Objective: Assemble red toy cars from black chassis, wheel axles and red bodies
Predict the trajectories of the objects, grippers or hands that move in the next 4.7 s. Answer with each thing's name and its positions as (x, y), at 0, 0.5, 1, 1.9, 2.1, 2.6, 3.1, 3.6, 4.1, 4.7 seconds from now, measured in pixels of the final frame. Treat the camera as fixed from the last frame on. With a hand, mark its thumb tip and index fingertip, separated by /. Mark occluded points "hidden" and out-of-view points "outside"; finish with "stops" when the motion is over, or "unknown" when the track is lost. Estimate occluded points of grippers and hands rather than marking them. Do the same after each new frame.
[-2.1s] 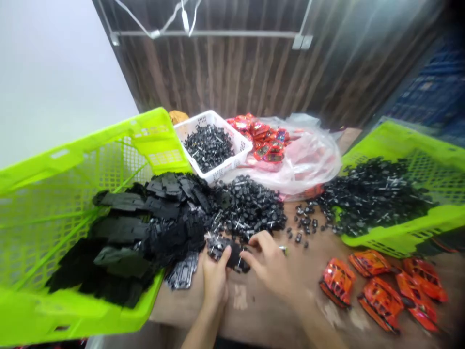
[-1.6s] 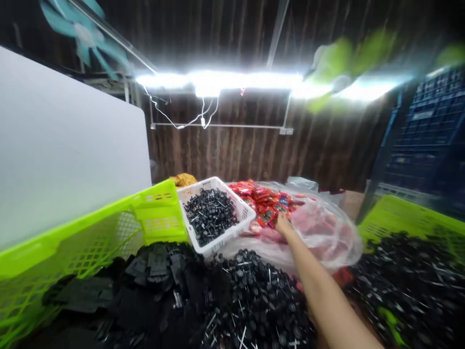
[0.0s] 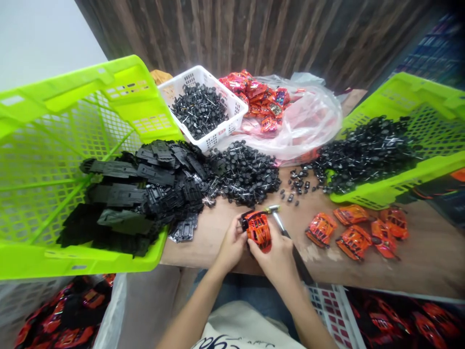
black car chassis: (246, 222) hidden hidden (253, 252) (247, 240) (251, 241) (254, 241) (257, 241) (252, 237) (247, 226)
red car body: (259, 231) (256, 231) (262, 247) (253, 239) (248, 233) (251, 238) (252, 238) (257, 252) (250, 239) (241, 225)
small hammer with black handle: (291, 245) (291, 245) (291, 245) (291, 245) (291, 245) (291, 245) (291, 245) (285, 229) (290, 276) (294, 245)
left hand: (252, 233)/(247, 215) (259, 236)/(253, 218) (265, 252)/(258, 231) (248, 250)/(245, 225) (248, 243)/(245, 229) (249, 245)/(249, 238) (252, 241)/(248, 240) (255, 230)/(251, 227) (249, 226)/(246, 222) (257, 234)/(249, 215)
right hand: (253, 240)/(265, 220) (255, 242)/(262, 221) (264, 239)/(262, 227) (261, 227)/(256, 228) (259, 239)/(256, 234) (256, 249)/(254, 237) (258, 241)/(255, 242) (277, 231)/(281, 233) (298, 292)/(292, 306) (258, 238)/(253, 230)

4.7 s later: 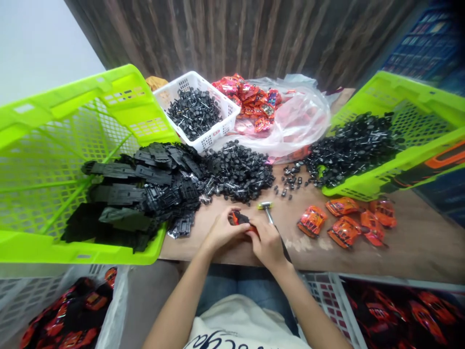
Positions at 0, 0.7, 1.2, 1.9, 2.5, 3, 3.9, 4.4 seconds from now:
black car chassis: (240, 219) (252, 221) hidden hidden hidden hidden hidden hidden
red car body: (235, 218) (246, 208) (262, 223) (333, 211) (334, 204) stops
black car chassis: hidden hidden hidden (183, 175) (217, 206) (228, 217) (235, 207) (228, 198)
small black plastic part: hidden hidden hidden hidden (252, 221) (254, 224) (245, 189) hidden
left hand: (250, 225)/(242, 209) (254, 219)/(249, 194) (253, 227)/(264, 218) (194, 186)/(185, 168) (221, 195)/(212, 188) (233, 214)/(226, 209) (244, 201)/(233, 201) (226, 196)/(224, 188)
right hand: (251, 229)/(247, 222) (259, 226)/(262, 216) (265, 226)/(262, 218) (323, 212)/(324, 207) (257, 211)/(256, 215) (250, 227)/(251, 221) (244, 198)/(241, 187) (303, 149)/(302, 151)

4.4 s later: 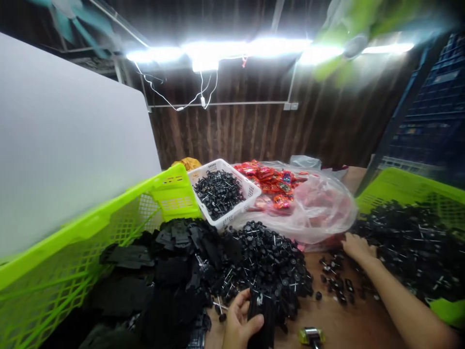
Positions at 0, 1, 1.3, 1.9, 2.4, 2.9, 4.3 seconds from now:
black car chassis: (262, 318) (277, 298) (277, 299) (275, 299) (270, 294) (272, 296) (260, 299)
wheel axle: hidden hidden hidden hidden hidden (295, 274) (272, 288)
left hand: (260, 318)/(253, 292) (275, 281)/(262, 273) (272, 286)/(259, 279) (268, 284)/(258, 277) (263, 281)/(252, 274) (265, 283)/(253, 275) (256, 276)/(243, 273)
right hand: (344, 238)/(343, 240) (319, 284)/(322, 285) (359, 252)/(364, 259) (348, 268)/(353, 271) (302, 269)/(303, 273) (292, 272)/(299, 264) (273, 296)/(272, 301)

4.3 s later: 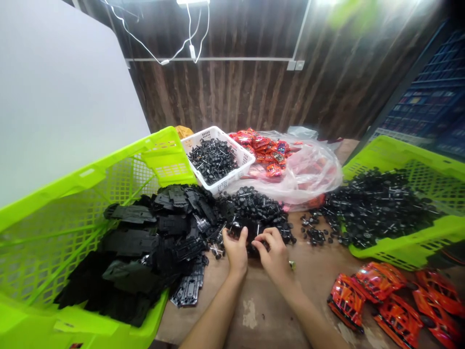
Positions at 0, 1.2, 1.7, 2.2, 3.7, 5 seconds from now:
black car chassis: (247, 242) hidden hidden (245, 232) (258, 269) hidden
red car body: hidden hidden hidden (277, 171) (268, 272) (232, 300)

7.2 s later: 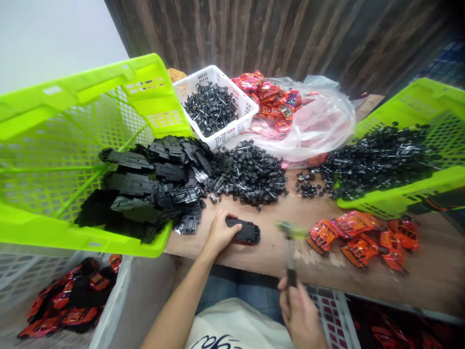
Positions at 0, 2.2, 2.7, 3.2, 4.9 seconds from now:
small hammer with black handle: (291, 271) (288, 241) stops
black car chassis: (243, 232) (233, 237) (234, 234) (234, 232) hidden
red car body: hidden (241, 226) (235, 225) (236, 225) (412, 265)
right hand: (289, 289)/(283, 286) (243, 231)/(238, 222) (246, 232)/(242, 218) (241, 230)/(240, 217) (338, 212)/(334, 206)

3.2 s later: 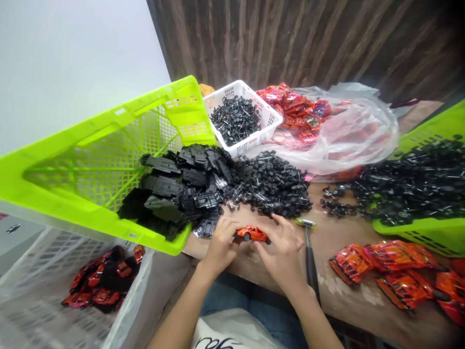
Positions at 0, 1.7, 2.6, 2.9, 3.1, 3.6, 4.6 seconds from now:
red car body: (252, 234) outside stops
black car chassis: hidden (218, 198) (254, 232) (254, 241) (252, 235) (216, 222) (255, 238)
left hand: (239, 236)/(247, 230) (206, 200)/(213, 189) (241, 208)/(246, 207) (244, 213)/(248, 206) (245, 212)/(246, 210) (217, 214)/(216, 210) (260, 241)/(263, 240)
right hand: (258, 240)/(258, 227) (375, 236)/(370, 227) (278, 240)/(274, 237) (257, 237)/(254, 229) (257, 234)/(250, 227) (248, 226)/(239, 221) (262, 236)/(260, 228)

